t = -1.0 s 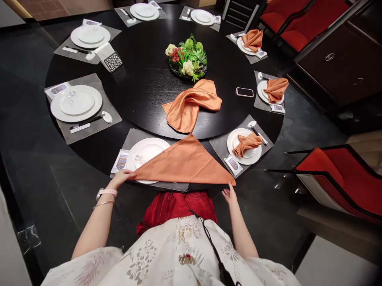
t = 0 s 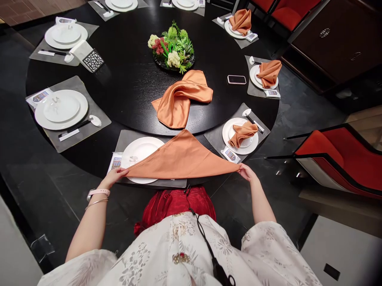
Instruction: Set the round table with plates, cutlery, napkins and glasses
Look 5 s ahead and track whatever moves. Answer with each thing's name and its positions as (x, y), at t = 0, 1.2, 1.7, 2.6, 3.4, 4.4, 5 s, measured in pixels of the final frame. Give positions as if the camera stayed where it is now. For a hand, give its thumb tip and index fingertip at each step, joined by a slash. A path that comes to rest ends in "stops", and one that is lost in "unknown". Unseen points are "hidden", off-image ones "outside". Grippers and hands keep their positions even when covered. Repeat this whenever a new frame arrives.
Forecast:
orange cloth napkin: (182, 159) (183, 159) (182, 160) (179, 162) (182, 163) (200, 168) (197, 164)
left hand: (131, 170)/(127, 173) (131, 171)/(128, 173) (130, 173)/(127, 174) (131, 179)/(128, 181) (130, 179)/(127, 174) (179, 165)/(182, 164) (192, 143)/(191, 142)
right hand: (239, 168)/(240, 168) (235, 175)/(234, 174) (236, 172)/(240, 175) (188, 134)/(189, 135) unknown

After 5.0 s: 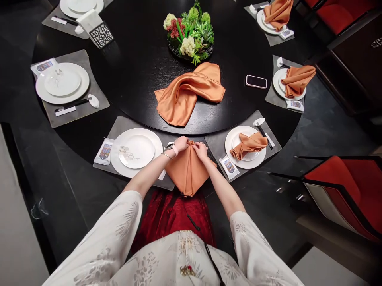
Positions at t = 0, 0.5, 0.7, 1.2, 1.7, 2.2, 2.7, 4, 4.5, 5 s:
orange cloth napkin: (189, 168) (189, 167) (189, 168) (189, 167) (193, 174) (193, 163) (195, 161) (203, 163) (190, 163) (193, 163)
left hand: (189, 144)/(188, 142) (170, 178)/(178, 171) (169, 179)/(179, 172) (167, 175)/(175, 174) (172, 180)/(176, 181) (175, 167)/(173, 169) (184, 157)/(186, 153) (198, 171)/(203, 164) (181, 173)/(183, 172) (182, 177)/(185, 172)
right hand: (193, 144)/(193, 144) (207, 177)/(198, 170) (208, 177)/(200, 169) (209, 174)/(201, 172) (213, 182)/(207, 178) (210, 172)/(209, 172) (206, 161)/(204, 158) (202, 166)/(197, 160) (189, 177)/(185, 167) (196, 168)/(191, 166)

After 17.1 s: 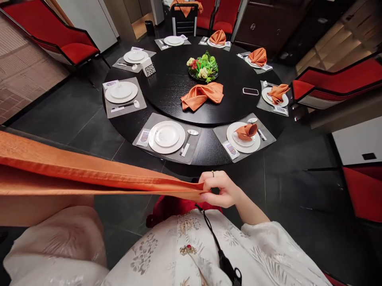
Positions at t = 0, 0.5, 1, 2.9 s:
orange cloth napkin: (84, 171) (140, 130) (216, 153) (190, 140)
right hand: (201, 196)/(212, 199) (238, 156)/(233, 150) (270, 126)/(269, 121) (225, 158)/(227, 154)

